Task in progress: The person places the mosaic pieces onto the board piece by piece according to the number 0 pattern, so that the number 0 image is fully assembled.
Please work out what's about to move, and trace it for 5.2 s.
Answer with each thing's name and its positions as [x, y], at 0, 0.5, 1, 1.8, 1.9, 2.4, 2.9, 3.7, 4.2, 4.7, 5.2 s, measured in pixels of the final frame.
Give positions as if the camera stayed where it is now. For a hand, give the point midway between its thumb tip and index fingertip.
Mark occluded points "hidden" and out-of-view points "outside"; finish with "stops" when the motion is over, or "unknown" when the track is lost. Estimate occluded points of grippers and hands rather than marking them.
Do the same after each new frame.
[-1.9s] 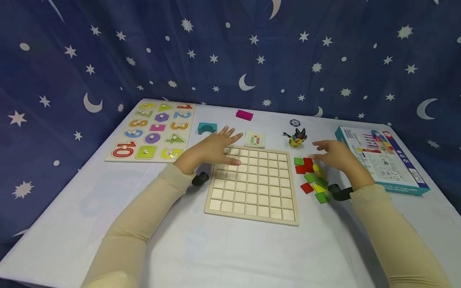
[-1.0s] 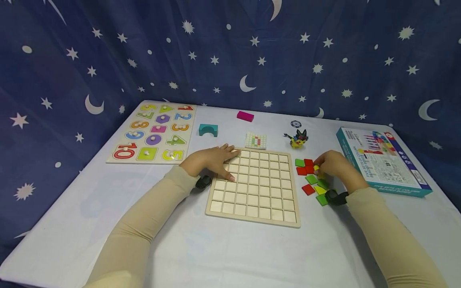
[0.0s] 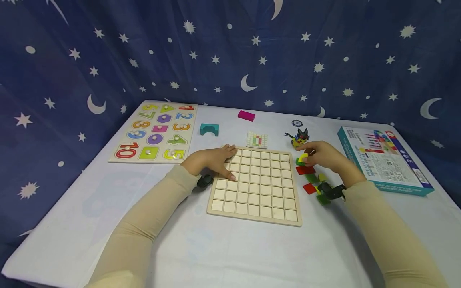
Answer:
yellow triangular mosaic tile: [303, 158] [277, 152] [259, 154] [254, 152] [253, 152] [249, 156] [245, 154] [246, 160] stops
right hand: [299, 156] [275, 153] [257, 154] [251, 154] [250, 154] [247, 153] [244, 152] [247, 159] [246, 159] [272, 152] [309, 163]

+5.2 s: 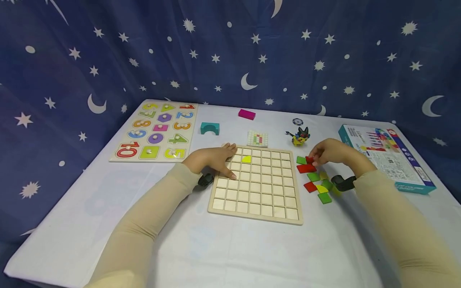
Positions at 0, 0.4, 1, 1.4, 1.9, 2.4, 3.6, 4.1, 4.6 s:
yellow triangular mosaic tile: [323, 175] [322, 175] [324, 173] [325, 166] [316, 156] [304, 153] [280, 157] [269, 161] [267, 162]
right hand: [309, 162] [318, 175] [318, 178] [317, 171] [307, 161] [297, 153] [272, 153] [265, 157] [263, 157]

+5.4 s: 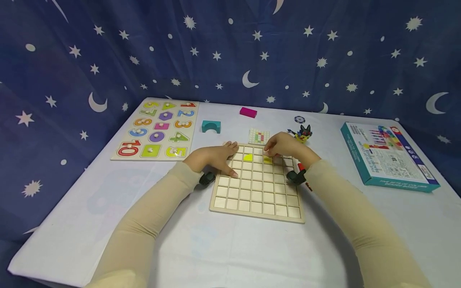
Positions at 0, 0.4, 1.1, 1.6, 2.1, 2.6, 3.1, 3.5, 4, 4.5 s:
red square mosaic tile: [313, 159] [313, 159] [313, 157] [314, 157] [314, 157] [305, 155] [285, 155] [265, 155] [258, 158] [257, 159]
right hand: [265, 153] [284, 152] [306, 156] [310, 158] [311, 158] [302, 154] [283, 153] [263, 153] [256, 156] [254, 157]

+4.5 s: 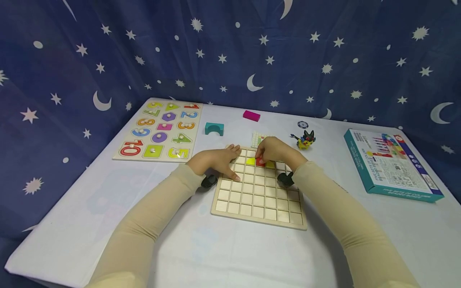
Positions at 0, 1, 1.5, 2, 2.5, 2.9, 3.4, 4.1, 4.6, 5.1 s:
red square mosaic tile: [315, 173] [315, 173] [313, 173] [313, 173] [315, 173] [319, 174] [312, 162] [276, 168] [272, 173] [271, 173]
right hand: [257, 161] [300, 164] [309, 174] [309, 175] [310, 176] [316, 172] [307, 160] [273, 164] [269, 170] [274, 166]

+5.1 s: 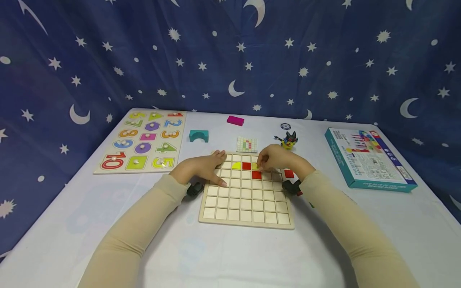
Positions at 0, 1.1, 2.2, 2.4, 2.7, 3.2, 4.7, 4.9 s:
red square mosaic tile: [289, 174] [289, 173] [287, 171] [281, 173] [274, 176] [259, 182] stops
right hand: [259, 169] [286, 174] [287, 167] [281, 168] [272, 172] [258, 178] [287, 184] [292, 188]

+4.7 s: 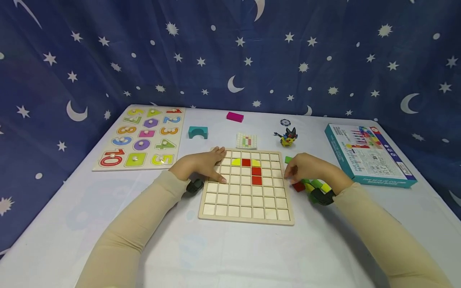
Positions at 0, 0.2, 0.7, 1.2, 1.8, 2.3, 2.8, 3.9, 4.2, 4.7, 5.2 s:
red square mosaic tile: [298, 186] [298, 187] [297, 186] [294, 181] [290, 179] [266, 184] [258, 190] stops
right hand: [287, 181] [292, 184] [294, 187] [293, 183] [289, 177] [266, 181] [256, 187] [258, 186] [272, 184] [297, 179] [314, 181]

